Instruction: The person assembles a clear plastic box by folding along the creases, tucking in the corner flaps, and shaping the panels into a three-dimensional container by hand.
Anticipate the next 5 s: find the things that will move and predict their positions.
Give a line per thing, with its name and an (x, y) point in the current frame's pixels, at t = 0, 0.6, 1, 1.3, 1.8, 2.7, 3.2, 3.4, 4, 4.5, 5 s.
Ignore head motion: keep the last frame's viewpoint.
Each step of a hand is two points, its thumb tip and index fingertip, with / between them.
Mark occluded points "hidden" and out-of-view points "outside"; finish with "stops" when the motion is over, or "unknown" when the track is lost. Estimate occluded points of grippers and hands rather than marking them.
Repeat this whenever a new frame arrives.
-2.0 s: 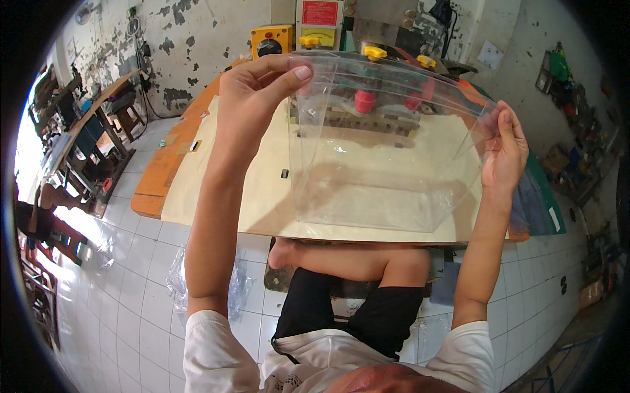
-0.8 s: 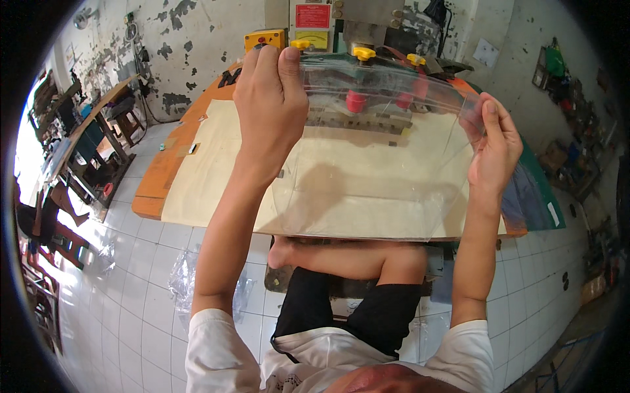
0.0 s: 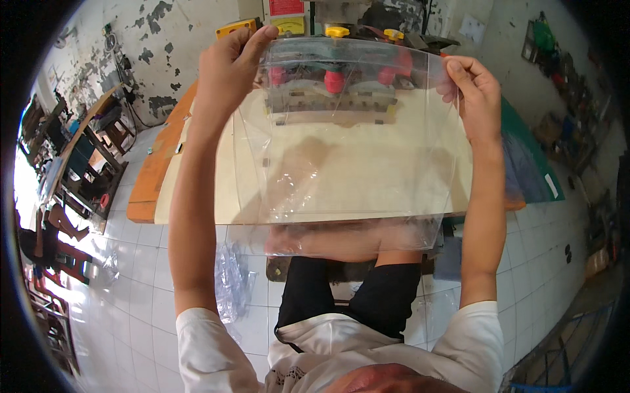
clear plastic box: (349, 145) (339, 113) (330, 102) (354, 143) (371, 204) (369, 111) (366, 118) (363, 102) (382, 123) (392, 189) (389, 200)
left hand: (272, 30)/(254, 52) (254, 44)/(251, 45) (268, 44)/(257, 38) (292, 117)/(278, 106) (368, 295)/(371, 290) (302, 37)/(288, 32) (299, 28)/(290, 26) (328, 24)/(304, 23) (371, 54)/(358, 46) (398, 278)/(404, 263) (383, 289)/(397, 273)
right hand: (454, 63)/(445, 63) (443, 55)/(436, 53) (446, 70)/(439, 60) (453, 114)/(452, 102) (471, 203)/(470, 195) (476, 79)/(476, 76) (461, 58)/(457, 58) (458, 49)/(452, 27) (457, 85)/(451, 65) (421, 218)/(415, 183) (375, 198)/(373, 157)

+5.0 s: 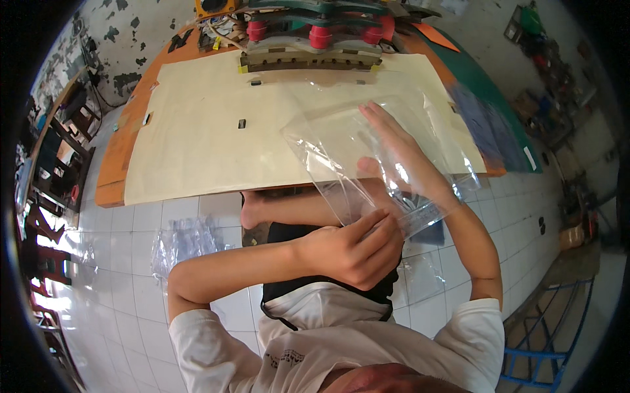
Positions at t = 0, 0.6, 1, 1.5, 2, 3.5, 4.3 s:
left hand: (377, 252)/(393, 235) (377, 257)/(397, 240) (373, 257)/(392, 241) (374, 255)/(394, 239) (364, 244)/(362, 190) (322, 176)/(302, 143) (317, 115)/(277, 103)
right hand: (362, 156)/(359, 114) (322, 131)/(314, 99) (335, 120)/(337, 97) (365, 95)/(370, 81) (352, 125)/(352, 97) (366, 129)/(367, 104) (309, 141)/(295, 107)

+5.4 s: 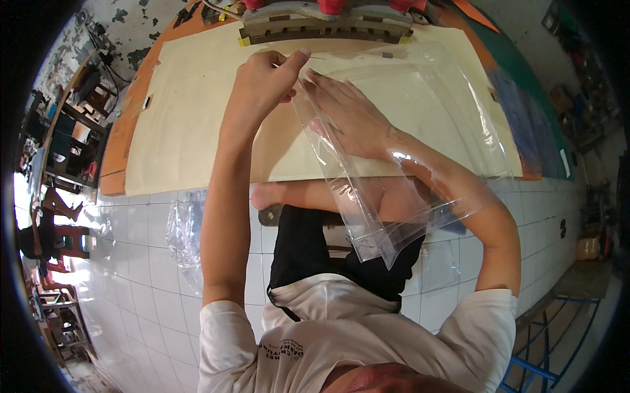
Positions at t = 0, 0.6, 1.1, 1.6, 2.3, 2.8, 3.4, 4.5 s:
clear plastic box: (406, 143) (405, 147) (402, 145) (400, 146) (402, 147) (402, 147) (400, 144) (388, 145)
left hand: (305, 52)/(293, 75) (299, 55)/(291, 75) (298, 52)/(282, 67) (298, 47)/(286, 67) (291, 52)/(290, 66) (287, 69)/(295, 49) (287, 67)/(300, 51) (303, 75)/(314, 55)
right hand: (315, 122)/(306, 83) (318, 119)/(312, 75) (319, 117)/(300, 84) (319, 117)/(301, 82) (323, 115)/(307, 74) (324, 114)/(306, 70) (326, 116)/(302, 70) (333, 129)/(315, 66)

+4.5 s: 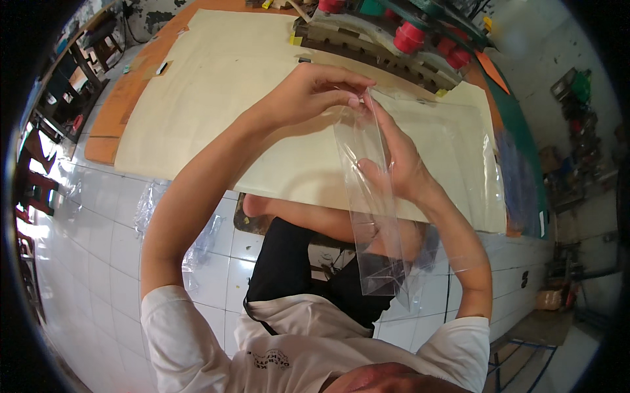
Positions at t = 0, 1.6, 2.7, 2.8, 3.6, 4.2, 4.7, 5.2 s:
clear plastic box: (415, 192) (419, 189) (396, 205) (397, 204) (384, 208) (388, 211) (382, 214) (375, 220)
left hand: (353, 100)/(370, 83) (345, 146)/(338, 110) (337, 144)/(333, 146) (336, 146)/(331, 149) (324, 97)/(315, 108) (324, 106)/(317, 122) (323, 113)/(315, 128) (318, 127)/(308, 137)
right hand: (365, 161)/(370, 95) (369, 147)/(368, 116) (423, 103)/(421, 104) (427, 104)/(426, 105) (459, 130)/(452, 137) (464, 142)/(459, 150) (456, 149)/(452, 164) (442, 165)/(440, 177)

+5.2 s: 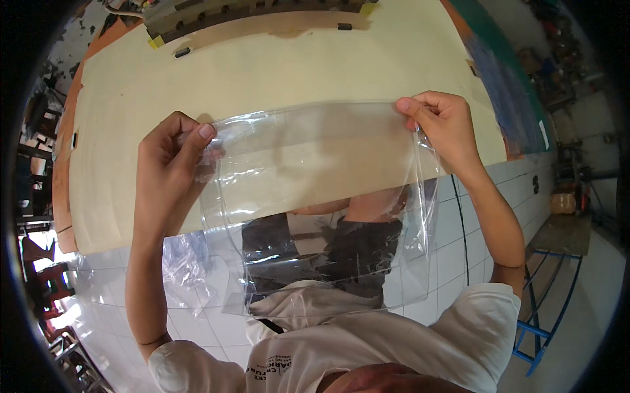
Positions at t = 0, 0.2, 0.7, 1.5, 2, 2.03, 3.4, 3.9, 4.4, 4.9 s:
clear plastic box: (323, 206) (317, 202) (308, 197) (317, 203) (321, 201) (321, 201) (302, 224) (339, 235) (334, 241) (334, 239)
left hand: (208, 128)/(205, 143) (199, 129)/(203, 133) (197, 137)/(196, 150) (203, 145)/(200, 148) (204, 139)/(204, 134) (203, 139)/(203, 134) (66, 172)/(73, 152) (37, 202)/(44, 182) (46, 228)/(52, 211) (42, 238)/(52, 217)
right hand: (401, 101)/(404, 116) (399, 102)/(405, 118) (400, 101)/(407, 116) (399, 104)/(407, 111) (408, 97)/(410, 105) (408, 97)/(409, 106) (527, 136)/(506, 126) (524, 182)/(493, 151) (498, 178)/(484, 159) (498, 178)/(485, 162)

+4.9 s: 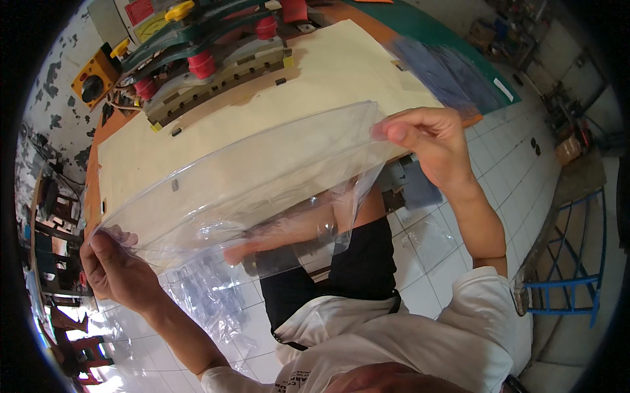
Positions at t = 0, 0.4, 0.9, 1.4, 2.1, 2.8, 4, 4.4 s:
left hand: (93, 240)/(102, 231) (95, 242)/(103, 234) (102, 231)/(109, 221) (120, 190)/(125, 185) (131, 167)/(136, 166) (124, 180)/(127, 178) (127, 195)/(133, 193) (125, 195)/(142, 182)
right hand: (391, 130)/(382, 127) (384, 131)/(377, 101) (371, 123)/(345, 129) (344, 102)/(343, 107) (350, 100)/(353, 103) (351, 104)/(362, 114) (353, 109)/(357, 116) (367, 106)/(372, 115)

